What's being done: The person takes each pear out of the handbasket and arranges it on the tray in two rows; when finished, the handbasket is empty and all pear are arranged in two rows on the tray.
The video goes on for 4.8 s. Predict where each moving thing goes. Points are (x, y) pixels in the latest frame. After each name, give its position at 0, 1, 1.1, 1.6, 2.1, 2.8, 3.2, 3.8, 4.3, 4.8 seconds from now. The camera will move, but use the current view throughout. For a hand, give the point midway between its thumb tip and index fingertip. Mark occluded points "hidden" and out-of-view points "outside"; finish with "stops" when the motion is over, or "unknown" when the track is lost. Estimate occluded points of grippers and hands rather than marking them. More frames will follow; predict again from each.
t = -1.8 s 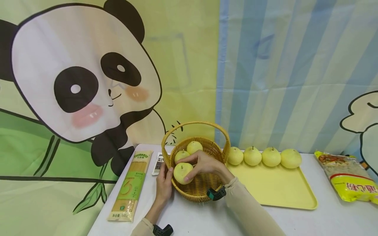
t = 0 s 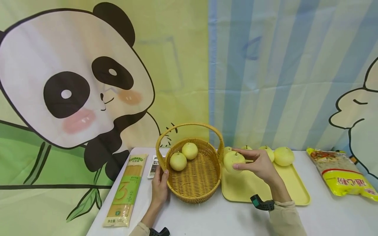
round yellow pear: (234, 162) (232, 171) stops
right hand: (234, 158) (230, 168) (231, 168) (231, 168) (231, 168) (230, 165) (227, 158) (193, 158) (177, 152) (174, 158)

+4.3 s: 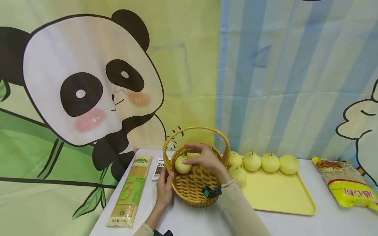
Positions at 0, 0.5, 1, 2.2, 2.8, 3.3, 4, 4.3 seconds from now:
round yellow pear: (182, 165) (184, 165) (182, 169) (186, 167) (206, 172) (230, 178) (253, 168) (258, 171)
right hand: (183, 154) (179, 161) (179, 165) (182, 163) (202, 168) (227, 174) (252, 165) (255, 166)

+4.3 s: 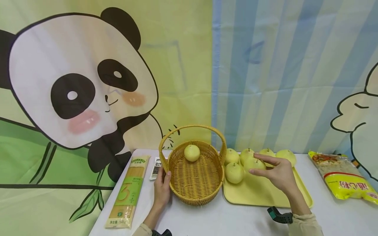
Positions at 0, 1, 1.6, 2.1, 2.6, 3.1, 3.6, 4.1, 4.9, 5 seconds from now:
round yellow pear: (192, 153) (192, 153) (192, 153) (192, 153) (192, 153) (192, 153) (192, 153) (190, 163) (191, 164) (194, 165)
right hand: (251, 163) (253, 170) (253, 169) (245, 164) (198, 156) (187, 148) (187, 151) (186, 164) (186, 163) (189, 163)

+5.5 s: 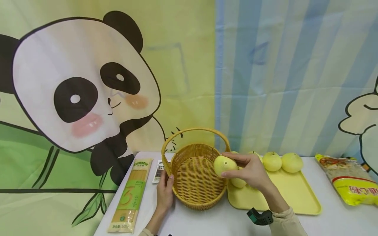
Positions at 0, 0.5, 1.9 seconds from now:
round yellow pear: (225, 167) (253, 164) (281, 177)
right hand: (222, 164) (253, 160) (278, 173)

